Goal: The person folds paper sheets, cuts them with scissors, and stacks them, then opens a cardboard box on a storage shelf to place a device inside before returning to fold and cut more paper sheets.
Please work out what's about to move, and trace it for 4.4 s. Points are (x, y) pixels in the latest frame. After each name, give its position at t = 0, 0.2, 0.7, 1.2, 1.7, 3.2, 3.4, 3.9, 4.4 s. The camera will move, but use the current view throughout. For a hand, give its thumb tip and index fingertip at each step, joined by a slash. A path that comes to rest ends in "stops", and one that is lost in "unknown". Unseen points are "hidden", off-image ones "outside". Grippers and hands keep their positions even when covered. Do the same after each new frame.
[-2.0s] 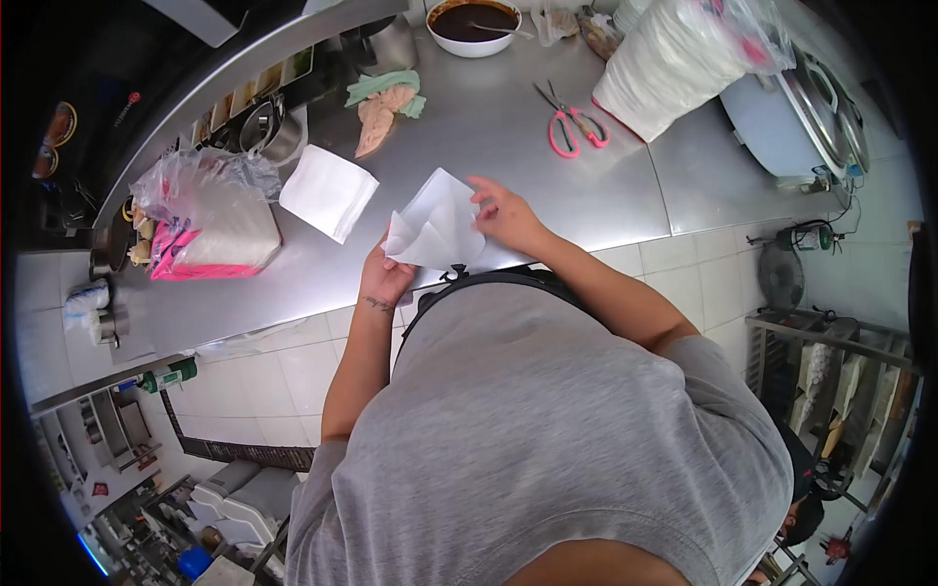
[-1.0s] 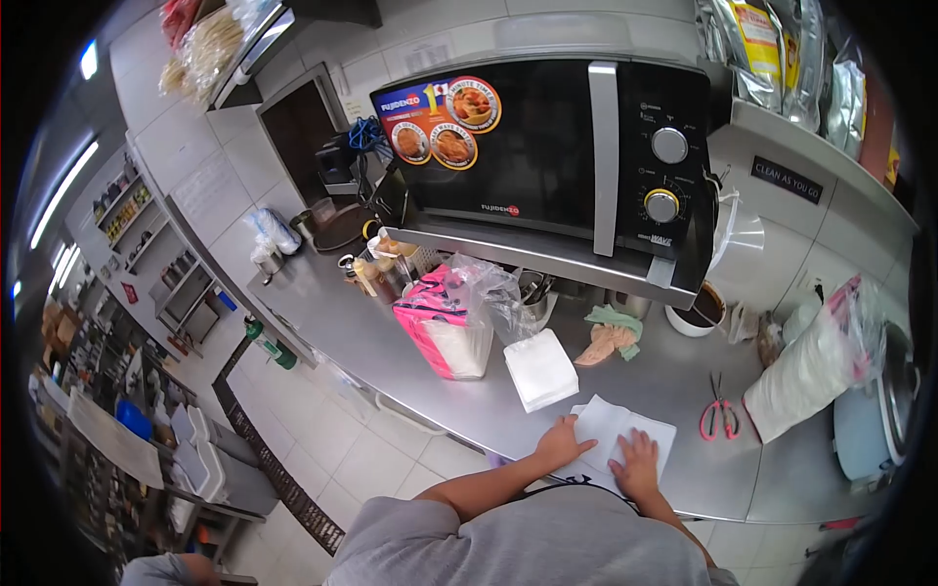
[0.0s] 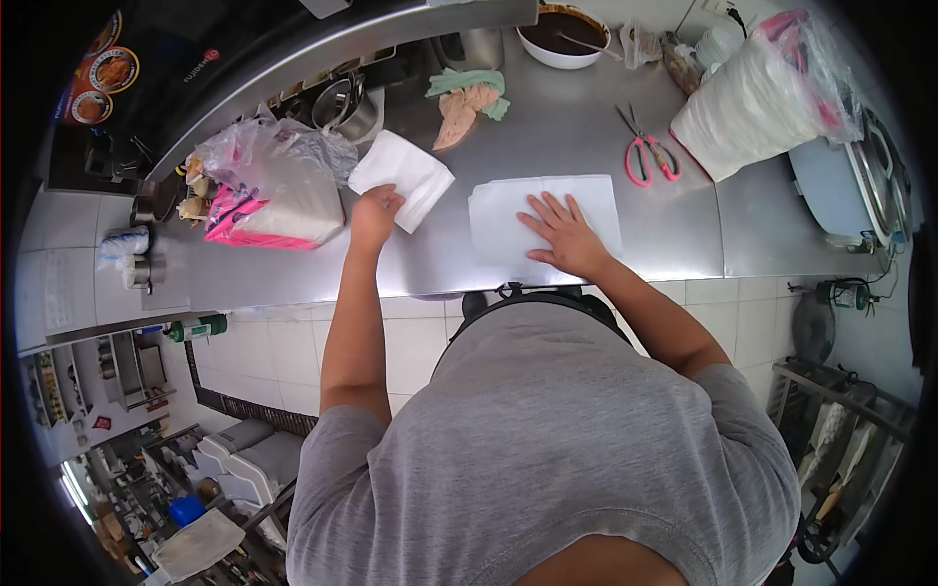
white paper napkin: (402, 179) (405, 181) (416, 228) (437, 226) (495, 242) (542, 221) (552, 222) stops
white paper napkin: hidden hidden hidden hidden hidden hidden (402, 171) (400, 182) (458, 182)
left hand: (400, 201)/(394, 191) (392, 189)/(387, 187) (286, 166)/(308, 146) (362, 207)/(375, 196) (438, 174)/(434, 174) (477, 206)/(461, 196) (444, 198)/(429, 178) (408, 205)/(401, 199) (402, 161)/(408, 162)
right hand: (531, 255)/(524, 215) (531, 253)/(523, 214) (503, 230)/(521, 97) (510, 217)/(492, 201) (539, 219)/(541, 190) (597, 197)/(611, 178) (537, 251)/(537, 211) (543, 250)/(543, 208) (503, 229)/(516, 160)

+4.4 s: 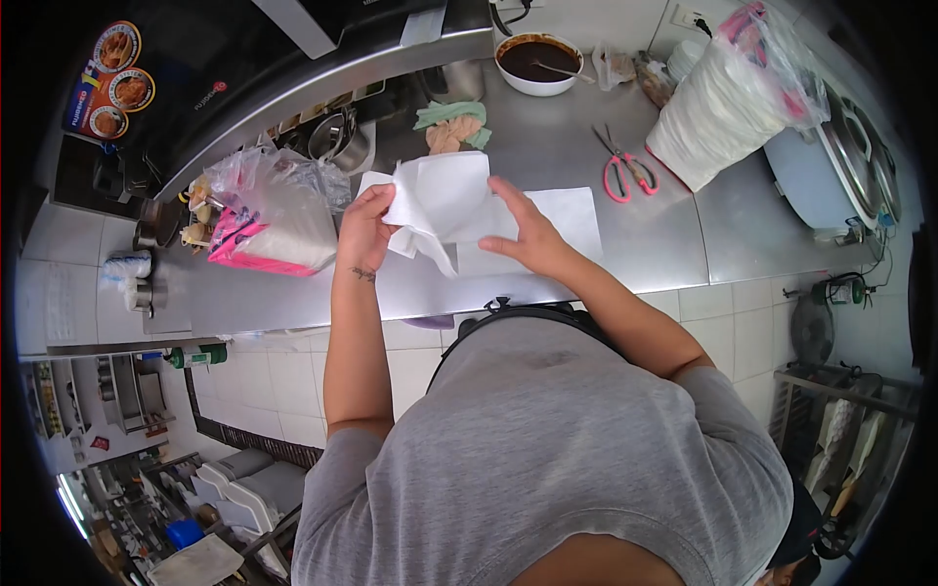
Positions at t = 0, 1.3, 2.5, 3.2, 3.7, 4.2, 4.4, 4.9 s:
white paper napkin: (440, 205) (448, 235) (523, 239) (526, 239) (561, 217) stops
white paper napkin: hidden (389, 208) (389, 208) (389, 208) (447, 218) (501, 227) stops
left hand: (389, 187)/(394, 188) (396, 251)/(397, 238) (461, 245)/(451, 226) (459, 241)/(445, 223) (443, 208)/(441, 206) (496, 206)/(500, 209) (502, 204)/(504, 207) (491, 206)/(501, 212)
right hand: (482, 246)/(493, 182) (483, 191)/(480, 164) (587, 222)/(586, 196) (535, 243)/(537, 203) (485, 249)/(496, 211) (521, 221)/(520, 223) (521, 224)/(522, 224) (523, 212)/(517, 212)

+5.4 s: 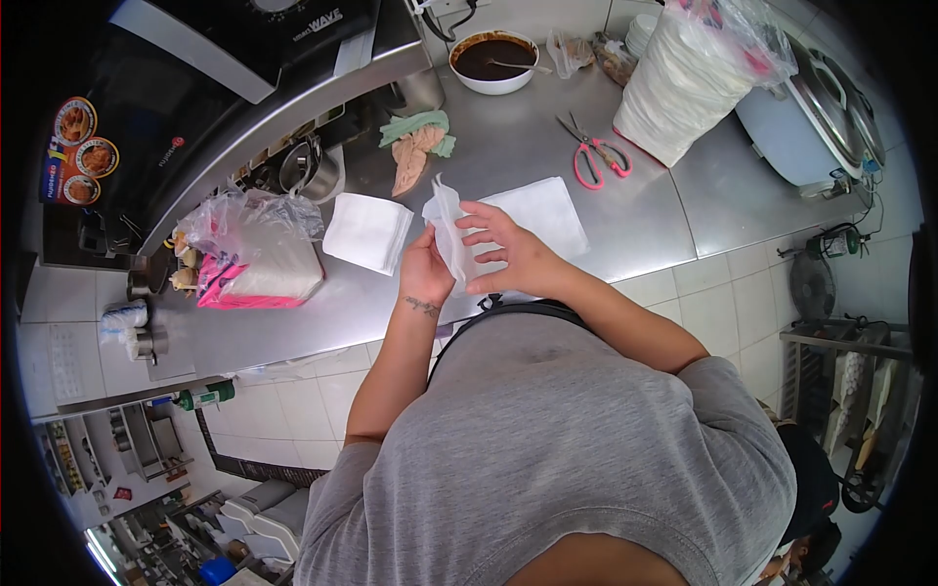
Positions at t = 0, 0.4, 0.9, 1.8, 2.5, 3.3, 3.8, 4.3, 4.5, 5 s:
white paper napkin: (447, 231) (442, 221) (480, 241) (505, 234) (508, 232) (490, 229) stops
white paper napkin: (366, 231) (366, 231) (366, 231) (366, 231) (366, 231) (366, 226) (367, 210) (405, 215) (428, 221) (424, 224)
left hand: (431, 225)/(450, 213) (424, 225)/(446, 213) (429, 212)/(485, 214) (447, 262)/(438, 234) (449, 264)/(440, 236) (388, 247)/(370, 238) (331, 211)/(337, 216) (349, 204)/(375, 188) (377, 210)/(399, 193) (376, 210)/(387, 195)
right hand: (471, 287)/(465, 214) (465, 272)/(472, 252) (477, 248)/(472, 247) (584, 241)/(589, 244) (588, 244)/(594, 242) (489, 255)/(492, 210) (492, 240)/(498, 192) (461, 287)/(460, 165) (453, 277)/(446, 214) (457, 246)/(457, 237)

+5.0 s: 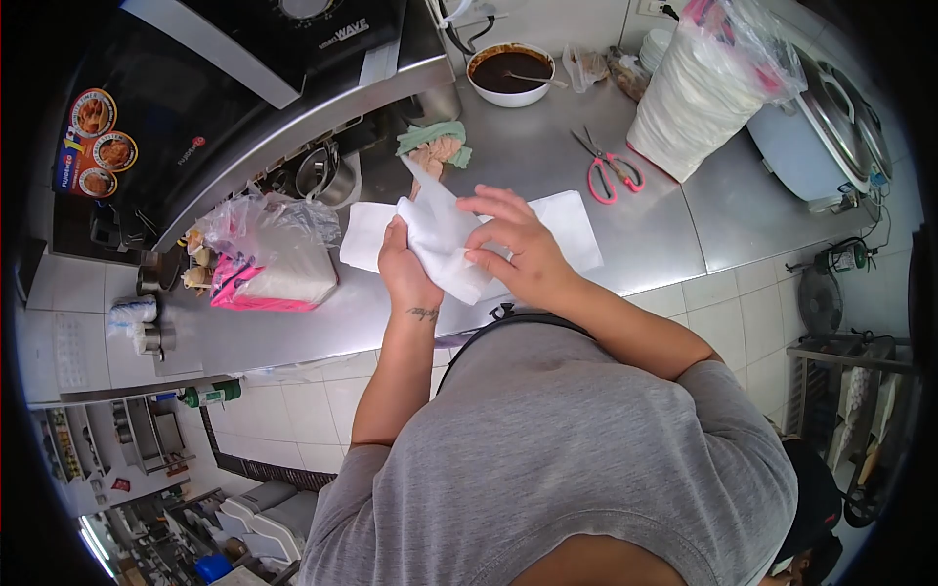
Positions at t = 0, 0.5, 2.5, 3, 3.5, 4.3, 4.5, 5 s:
white paper napkin: (443, 234) (479, 238) (519, 245) stops
left hand: (395, 218)/(405, 204) (495, 238)/(476, 183) (335, 230)/(312, 195) unknown
right hand: (474, 257)/(475, 248) (505, 230)/(502, 225) (540, 247)/(537, 216) unknown

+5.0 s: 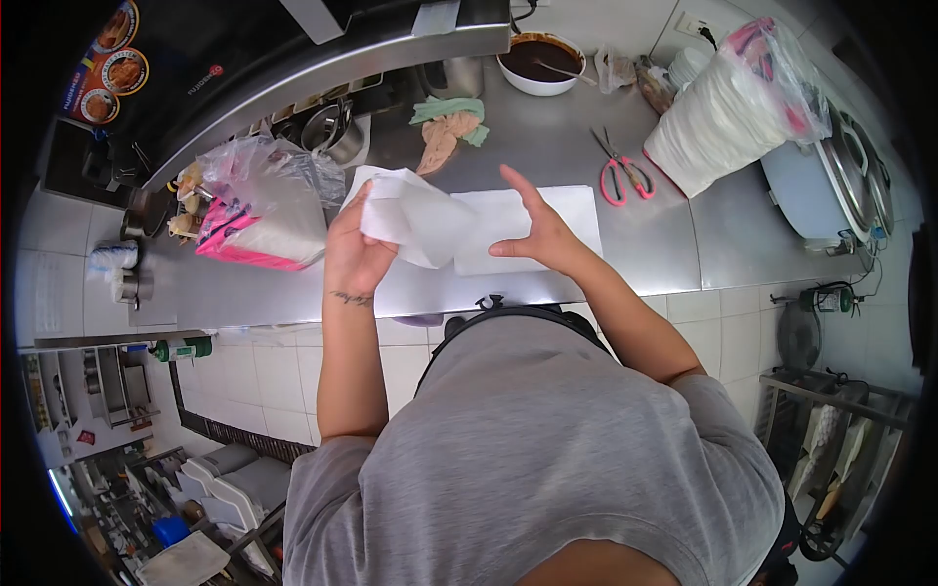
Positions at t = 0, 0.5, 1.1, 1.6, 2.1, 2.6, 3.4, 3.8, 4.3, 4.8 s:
white paper napkin: (413, 217) (446, 183) (551, 237) (535, 226) (533, 221) (539, 220) (539, 220) hidden hidden hidden
white paper napkin: hidden hidden (385, 204) (385, 204) (385, 204) (387, 207) (423, 266) (516, 220) stops
left hand: (368, 191)/(382, 182) (360, 209)/(367, 198) (523, 223)/(523, 201) (473, 220)/(467, 219) (464, 219)/(452, 213) (387, 220)/(382, 220) (381, 203)/(408, 196) (467, 215)/(449, 189) (471, 218)/(448, 193) (439, 227)/(419, 197)
right hand: (494, 249)/(501, 179) (502, 192)/(501, 177) (576, 229)/(566, 192) (584, 207)/(589, 183) (578, 200)/(589, 174) (509, 265)/(509, 223) (478, 239)/(461, 215) (574, 209)/(584, 181) (585, 216)/(598, 187) unknown

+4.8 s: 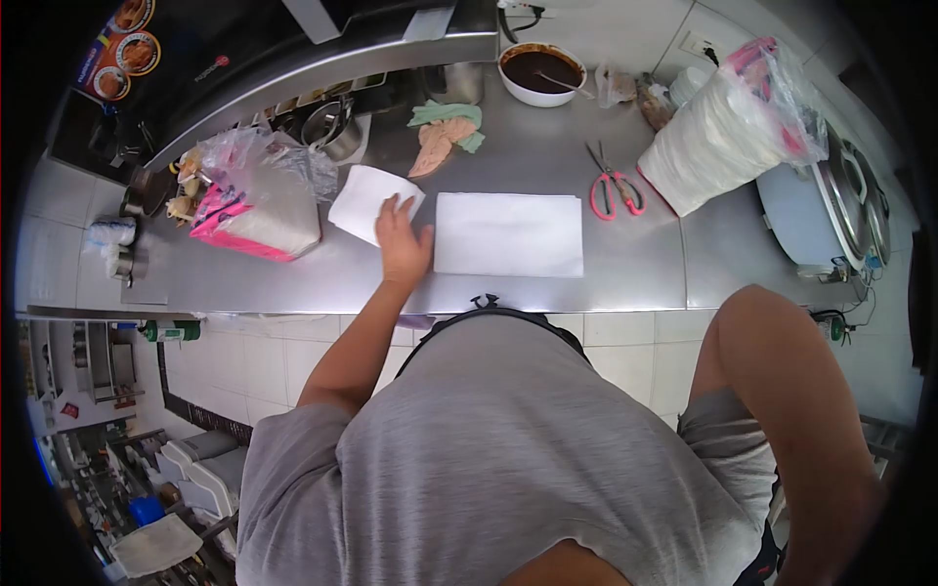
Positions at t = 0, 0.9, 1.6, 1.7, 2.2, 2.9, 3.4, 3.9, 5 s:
white paper napkin: (374, 204) (378, 205) (373, 204) (374, 204) (357, 210) (486, 219) (495, 222) (525, 230) (525, 230)
left hand: (426, 229)/(408, 198) (372, 233)/(373, 225) (371, 216)/(372, 220) (369, 216)/(372, 220) (355, 198)/(351, 195) (429, 238)/(435, 248) (482, 226)/(476, 207) outside (569, 233)/(586, 214)

